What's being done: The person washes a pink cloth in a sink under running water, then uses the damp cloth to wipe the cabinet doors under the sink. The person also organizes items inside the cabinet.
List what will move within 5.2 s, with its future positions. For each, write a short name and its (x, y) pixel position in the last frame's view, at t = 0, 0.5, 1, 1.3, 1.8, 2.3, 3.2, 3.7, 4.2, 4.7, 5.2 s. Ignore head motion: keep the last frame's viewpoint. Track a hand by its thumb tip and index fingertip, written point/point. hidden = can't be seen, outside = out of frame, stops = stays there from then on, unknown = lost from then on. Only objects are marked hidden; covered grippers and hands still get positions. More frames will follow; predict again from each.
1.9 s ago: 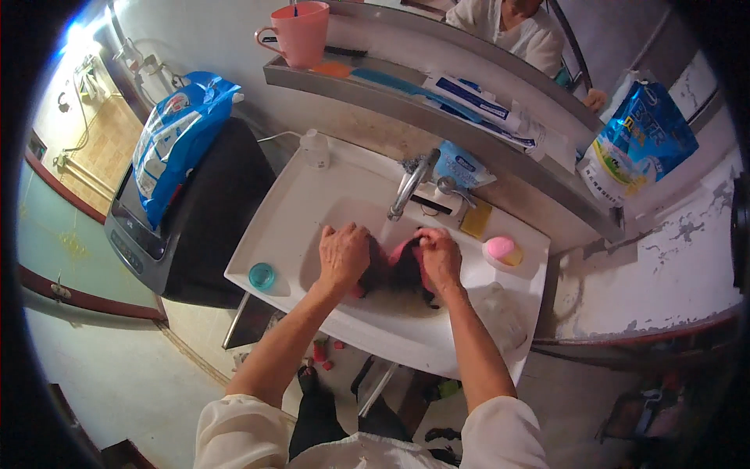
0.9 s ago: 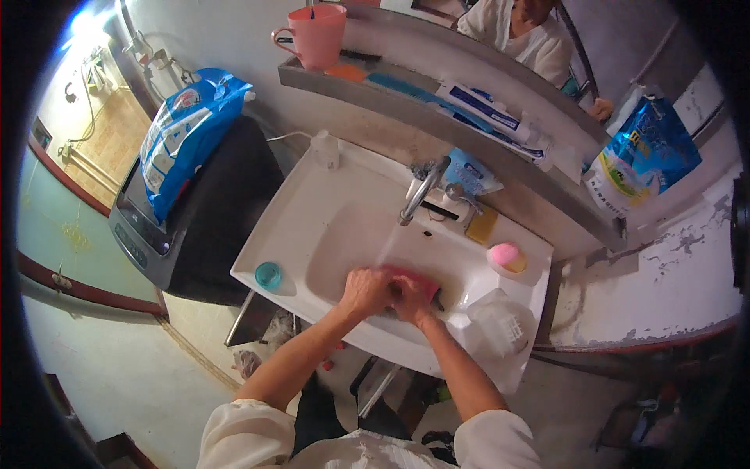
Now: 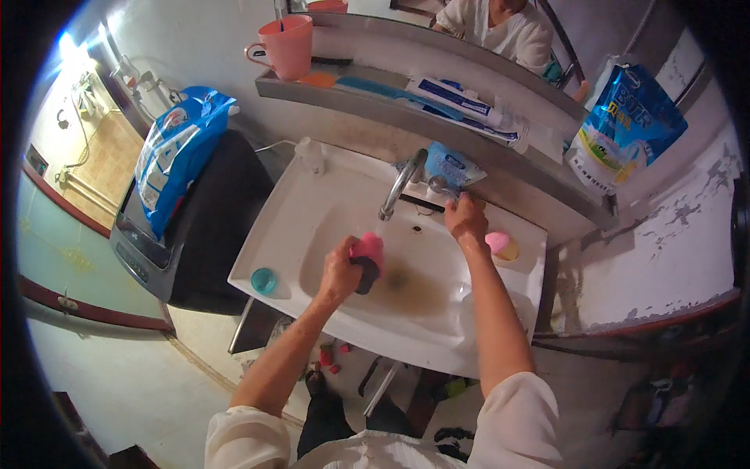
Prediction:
pink and black cloth: (367, 260) (396, 281) (389, 294) (396, 291) (408, 294) (403, 285) (414, 290) (420, 277) (382, 274) (354, 272) (356, 300)
left hand: (358, 263)/(363, 246) (388, 305)/(396, 277) (362, 246)/(389, 257) (398, 251)/(388, 259) (415, 277)/(407, 271) (383, 263)/(378, 271) (426, 270)/(420, 277) (443, 258)/(423, 284) (439, 271)/(420, 285) (343, 254)/(358, 253) (338, 275)/(353, 278)
right hand: (456, 200)/(464, 196) (411, 269)/(381, 274) (415, 286)/(377, 302) (393, 303)/(392, 294) (430, 261)/(398, 268) (427, 239)/(429, 238) (361, 326)/(355, 324) (366, 323)/(355, 320) (363, 336)/(362, 332) (415, 277)/(416, 274) (408, 273)/(413, 272)

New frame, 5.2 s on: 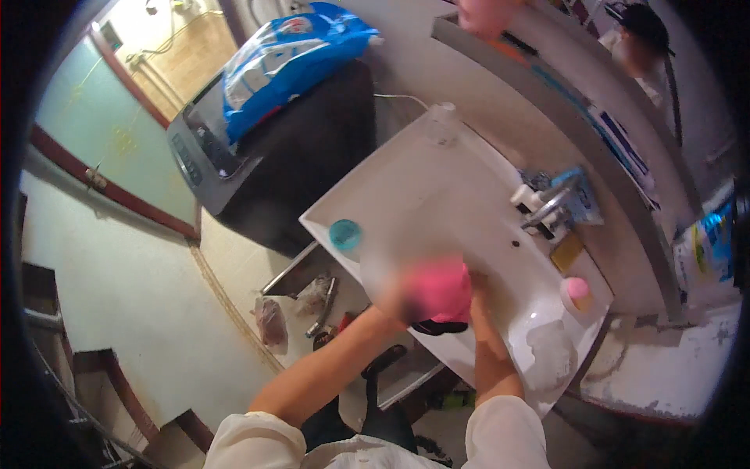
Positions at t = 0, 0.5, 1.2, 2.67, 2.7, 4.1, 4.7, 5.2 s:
pink and black cloth: (437, 295) (425, 325) (429, 336) (370, 289) (374, 289) (361, 306) (392, 266) (394, 239)
chrome faucet handle: (559, 218) (559, 218) (551, 213) (532, 219) (532, 219) hidden hidden hidden
left hand: (427, 262)/(441, 271) (417, 288)/(427, 297) (426, 302)/(436, 313) (347, 289)/(344, 279) (352, 283)/(349, 273) (340, 285)/(337, 278) (385, 275)/(393, 263) (391, 243)/(395, 227)
right hand: (460, 277)/(464, 277) (475, 275)/(477, 271) (541, 217)/(561, 206) (398, 287)/(402, 281) (402, 285)/(405, 278) (402, 327)/(406, 318) (401, 285)/(412, 274) (387, 255)/(399, 242)

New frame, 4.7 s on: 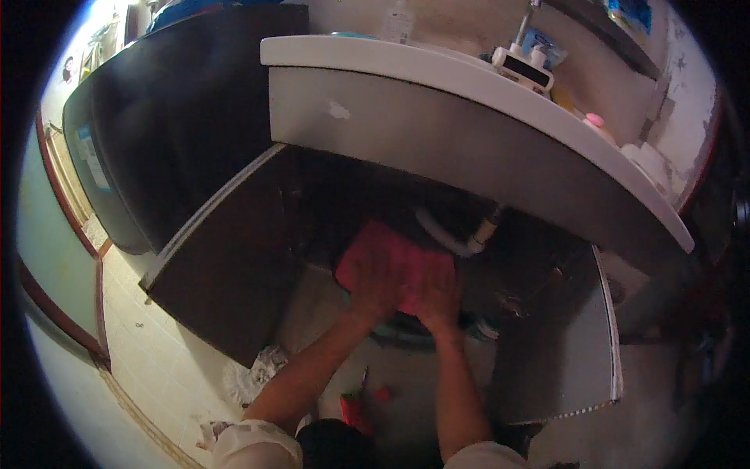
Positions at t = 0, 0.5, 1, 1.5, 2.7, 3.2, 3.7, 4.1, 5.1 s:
pink and black cloth: (394, 267) (379, 228) (431, 278) (434, 286) (372, 281) (328, 293) (280, 206) (238, 276) (214, 306)
left hand: (390, 288)/(394, 262) (378, 235)/(373, 215) (431, 305)/(436, 284) (438, 311)/(445, 289) (360, 288)/(358, 270) (331, 359)/(340, 331) (249, 304)/(253, 265) (224, 342)/(222, 302) (227, 340)/(200, 326)
right hand: (420, 286)/(428, 259) (380, 256)/(388, 229) (446, 298)/(456, 286) (450, 297)/(461, 283) (375, 303)/(379, 286) (293, 335)/(296, 312) (241, 256)/(244, 226) (221, 280)/(232, 242) (230, 329)/(240, 283)

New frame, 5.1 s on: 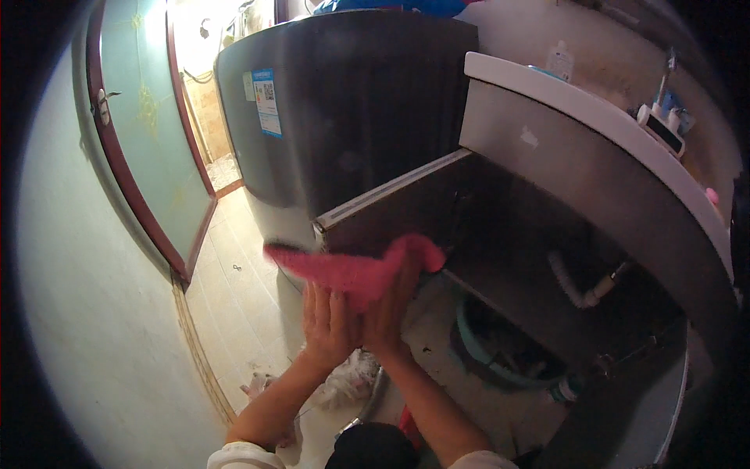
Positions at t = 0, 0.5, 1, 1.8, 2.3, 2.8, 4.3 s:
pink and black cloth: (357, 272) (417, 276) (359, 334) (415, 241) hidden (686, 403) outside
left hand: (354, 307)/(337, 284) (409, 302)/(430, 279) (355, 348)/(365, 333) (417, 292)/(401, 255) outside/(640, 459) (682, 413)/(696, 365) outside/(626, 444)
right hand: (364, 297)/(393, 260) (406, 292)/(412, 280) (383, 325)/(373, 314) (420, 295)/(431, 256) unknown

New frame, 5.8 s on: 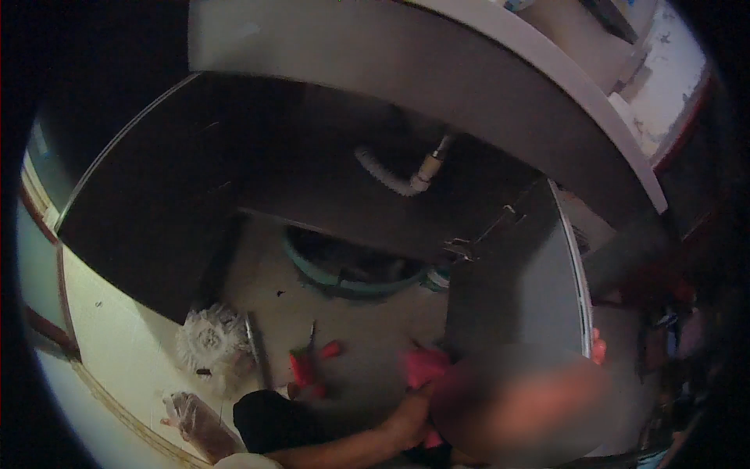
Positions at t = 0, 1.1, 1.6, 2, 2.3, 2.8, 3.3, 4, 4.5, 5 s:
pink and black cloth: (427, 378) (343, 336) (363, 351) (331, 336) (305, 308) (300, 302) (305, 294) (304, 346) (316, 311) (350, 328)
red scrub brush with green tip: (302, 369) (302, 369) (281, 361) (262, 331) (252, 313) (240, 298) (255, 295) (251, 291) (267, 306) (267, 258)
left hand: (439, 377)/(449, 382) (287, 336)/(277, 323) (294, 363)/(288, 353) (267, 330)/(285, 318) (275, 312)/(280, 301) (270, 296)/(263, 283) (268, 299)/(287, 285) (267, 293)/(254, 274) (295, 310)/(278, 287) (271, 237)/(282, 225)
right hand: (546, 397)/(587, 342) (368, 324)/(354, 307) (390, 350)/(373, 337) (333, 356)/(326, 336) (307, 300)/(314, 282) (299, 321)/(304, 300) (333, 291)/(325, 276) (306, 358)/(307, 331) (317, 329)/(322, 308) (352, 330)/(358, 316)

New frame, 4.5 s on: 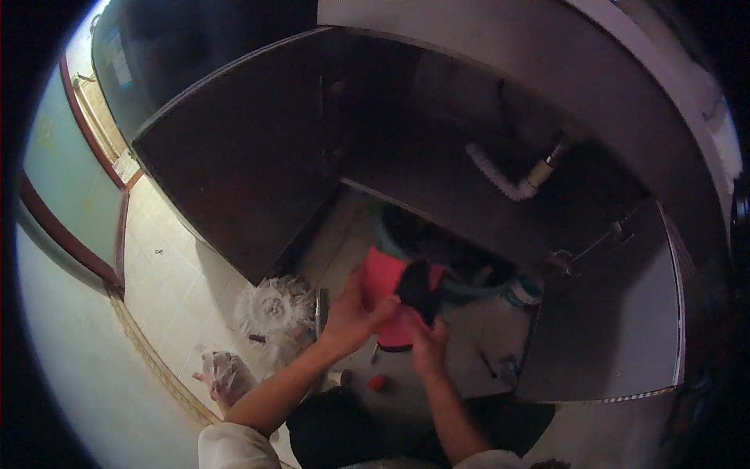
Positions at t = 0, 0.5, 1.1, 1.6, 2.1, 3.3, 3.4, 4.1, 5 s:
pink and black cloth: (404, 300) (432, 325) (438, 319) (436, 326) (473, 247) (399, 356) (385, 360) (411, 331) (428, 334)
red scrub brush with green tip: (375, 279) (396, 224) (456, 184) (444, 142) (439, 106) stops
clear plastic bag: (285, 351) (285, 351) (285, 351) (285, 351) (285, 351) (330, 337) (327, 337) (419, 254) (515, 143)
left hand: (387, 294)/(372, 267) (380, 212)/(390, 203) (451, 203)/(446, 183) (437, 148)/(439, 138) (318, 333)/(324, 336) (299, 309)/(306, 312) (306, 309)/(314, 311) (411, 208)/(413, 194) (491, 157)/(490, 155)
right hand: (402, 319)/(411, 298) (435, 327)/(443, 314) (444, 317)/(455, 304) (444, 325)/(451, 310) (471, 251)/(493, 233) (390, 351)/(386, 345) (381, 354)/(374, 348) (433, 325)/(432, 306) (444, 329)/(444, 313)

